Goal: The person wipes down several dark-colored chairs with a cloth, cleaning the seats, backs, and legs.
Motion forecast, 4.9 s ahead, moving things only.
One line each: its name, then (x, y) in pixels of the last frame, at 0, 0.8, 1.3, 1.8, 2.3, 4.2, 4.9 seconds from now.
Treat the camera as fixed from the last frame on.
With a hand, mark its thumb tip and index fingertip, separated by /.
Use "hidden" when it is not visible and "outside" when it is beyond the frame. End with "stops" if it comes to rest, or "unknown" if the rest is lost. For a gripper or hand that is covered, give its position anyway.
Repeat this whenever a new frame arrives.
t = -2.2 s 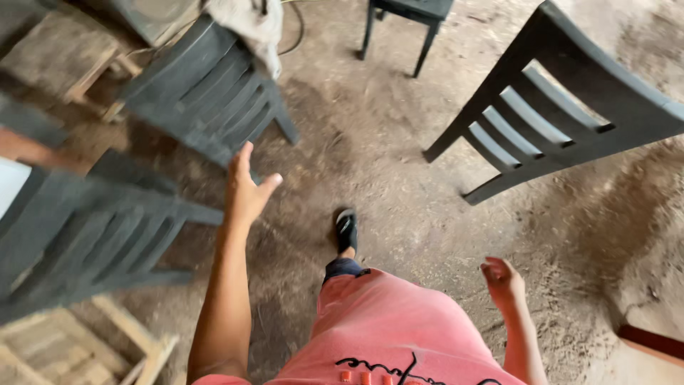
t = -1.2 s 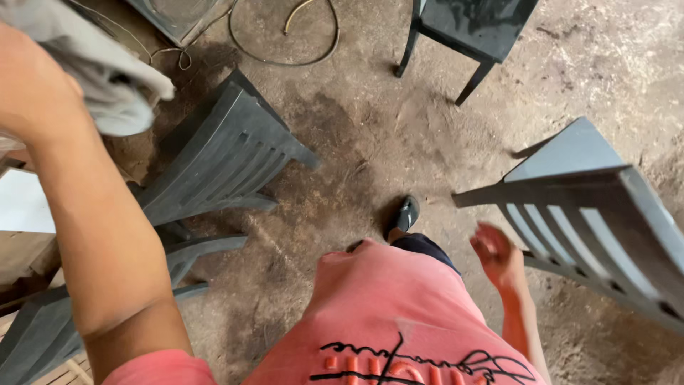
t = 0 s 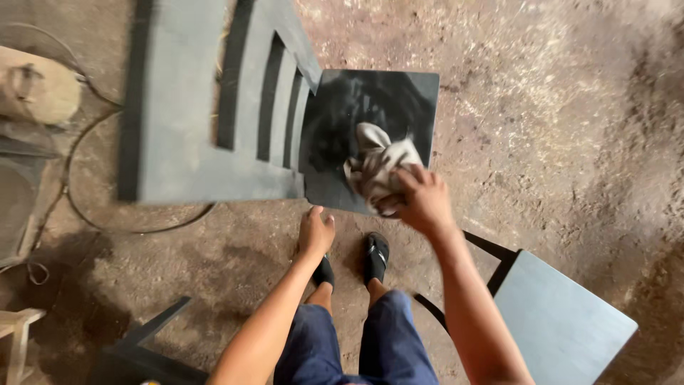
gray cloth rag: (379, 169) (391, 125) (334, 135) (362, 102) (396, 106) hidden (368, 222)
left hand: (331, 215)/(321, 206) (337, 186)/(331, 180) (337, 198)/(330, 190) (340, 185)/(335, 180) (340, 185)/(333, 179) (336, 180)/(333, 176) (310, 241)/(313, 223)
right hand: (383, 194)/(400, 167) (394, 161)/(391, 129) (296, 170)/(300, 152) (339, 115)/(341, 91) (370, 126)/(374, 100) unknown

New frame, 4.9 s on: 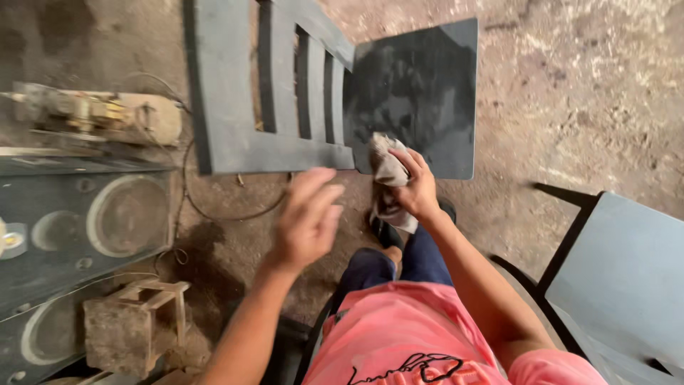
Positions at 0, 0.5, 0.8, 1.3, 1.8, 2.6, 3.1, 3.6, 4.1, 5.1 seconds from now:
gray cloth rag: (391, 176) (246, 149) (258, 86) (286, 171) (253, 90) (266, 99) (206, 147) (225, 34) (232, 49) (278, 144)
dark slat-back wooden chair: (353, 102) (346, 93) (339, 95) (317, 88) (313, 88) (316, 116) (317, 119) (299, 114) (302, 116) (298, 91)
left hand: (330, 199)/(329, 182) (196, 93)/(169, 99) (189, 80)/(162, 95) (175, 80)/(168, 109) (168, 86)/(151, 107) (164, 87)/(135, 100) (97, 104)/(117, 97) (120, 86)/(121, 79) (131, 90)/(131, 81) (181, 101)/(137, 108)
right hand: (388, 180)/(389, 149) (277, 185)/(249, 145) (260, 85)/(262, 60) (288, 156)/(269, 139) (243, 142)/(215, 127) (232, 66)/(205, 38) (178, 118)/(134, 76) (199, 48)/(194, 34) (199, 47)/(196, 19) (275, 142)/(264, 124)

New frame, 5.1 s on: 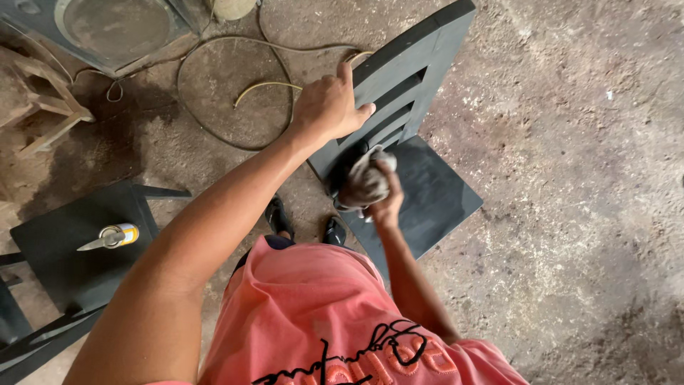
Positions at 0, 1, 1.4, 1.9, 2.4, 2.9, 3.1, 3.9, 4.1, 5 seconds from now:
gray cloth rag: (366, 180) (395, 180) (371, 159) (399, 129) (404, 123) (390, 186) (418, 176) (382, 172) (387, 168) (392, 142)
dark slat-back wooden chair: (395, 150) (386, 144) (397, 145) (379, 148) (380, 146) (385, 141) (382, 144) (387, 145) (382, 141) (381, 150)
left hand: (372, 106)/(338, 68) (369, 101)/(338, 57) (366, 101)/(335, 61) (363, 102)/(336, 66) (364, 102)/(335, 71) (367, 104)/(341, 73) (364, 100)/(339, 74) (363, 91)/(338, 61) (365, 95)/(339, 63) (363, 100)/(336, 70)
right hand: (366, 177)/(372, 158) (411, 181)/(404, 184) (362, 177)/(366, 171) (383, 136)/(384, 119) (394, 122)/(392, 116) (385, 215)/(397, 201) (435, 200)/(462, 186) (353, 178)/(357, 170) (389, 151)/(398, 146) (396, 133)/(407, 131)

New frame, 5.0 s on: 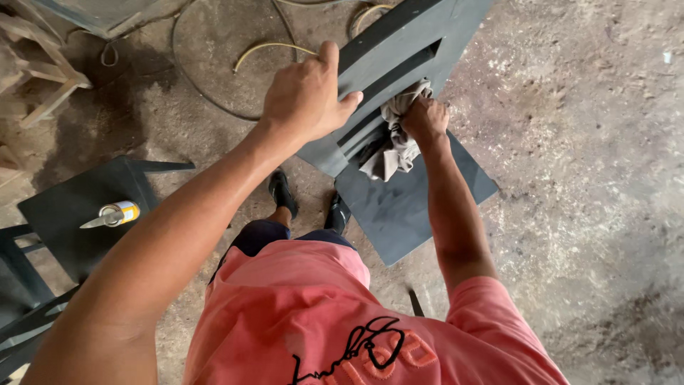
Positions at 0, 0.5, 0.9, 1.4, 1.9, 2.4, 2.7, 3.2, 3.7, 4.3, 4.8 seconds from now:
gray cloth rag: (398, 130) (406, 113) (352, 151) (406, 103) (434, 75) (371, 167) (397, 213) (373, 330) outside outside outside
dark slat-back wooden chair: (387, 134) (387, 133) (399, 125) (388, 138) (381, 142) (412, 126) (442, 164) stops
left hand: (358, 97)/(326, 60) (357, 100)/(324, 67) (370, 98)/(318, 58) (374, 107)/(323, 63) (346, 54)/(334, 85) (384, 108)/(367, 55) (385, 144)/(394, 100) (371, 337)/(389, 312) outside outside unknown
right hand: (402, 121)/(415, 118) (413, 108)/(420, 94) (353, 139)/(363, 136) (387, 105)/(413, 114) (433, 36)/(445, 39) (363, 187)/(369, 174) (413, 242)/(426, 231) outside/(353, 378) outside outside outside

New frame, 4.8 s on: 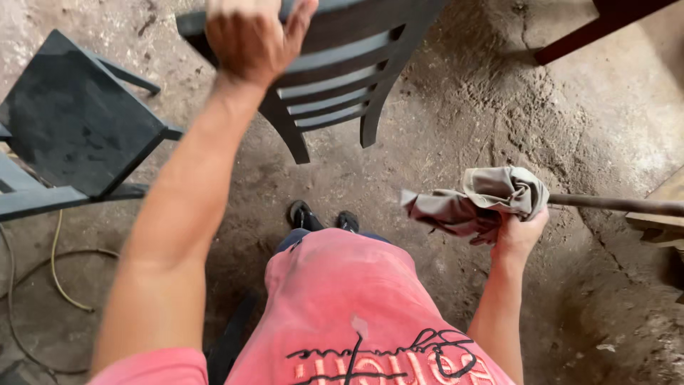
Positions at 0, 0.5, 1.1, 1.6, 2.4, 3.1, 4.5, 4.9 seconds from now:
gray cloth rag: (486, 201) (526, 98) (287, 174) (285, 185) (281, 207) (168, 327) (210, 271) (78, 179)
dark slat-back wooden chair: (69, 134) (69, 134) (69, 134) (69, 134) (69, 134) (69, 134) (69, 134) (14, 185)
dark slat-back wooden chair: (287, 93) (247, 77) (204, 107) (210, 108) (242, 104) (258, 109) stops
right hand: (508, 188)/(529, 176) (518, 113)/(555, 92) (292, 170)/(273, 165) outside (296, 203)/(267, 200) (241, 339)/(155, 299) (198, 289)/(195, 264) (98, 194)/(77, 167)

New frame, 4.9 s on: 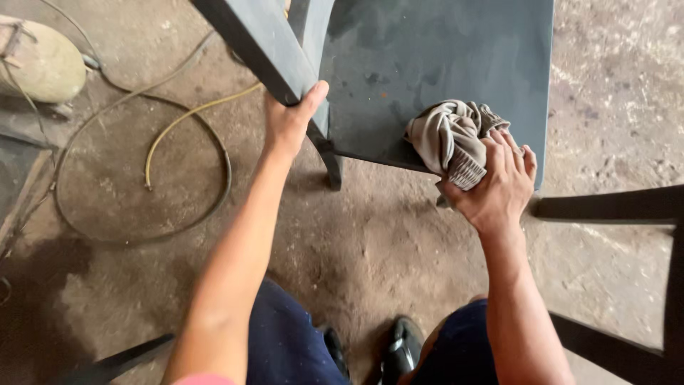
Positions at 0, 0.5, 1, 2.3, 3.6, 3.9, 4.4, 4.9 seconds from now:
gray cloth rag: (454, 141) (494, 120) (331, 56) (375, 127) (361, 105) outside (420, 70) (471, 47)
dark slat-back wooden chair: (385, 75) (400, 45) (338, 81) (326, 95) outside outside (350, 9) hidden
left hand: (323, 90)/(310, 77) (341, 115)/(320, 91) (346, 177)/(321, 155) (344, 184)/(324, 168) outside outside outside unknown
right hand: (441, 172)/(479, 133) (486, 148)/(531, 118) (317, 71)/(308, 1) (299, 127)/(280, 89) (333, 109)/(316, 78) (465, 23)/outside (404, 79)/(429, 45) (452, 22)/(508, 6)

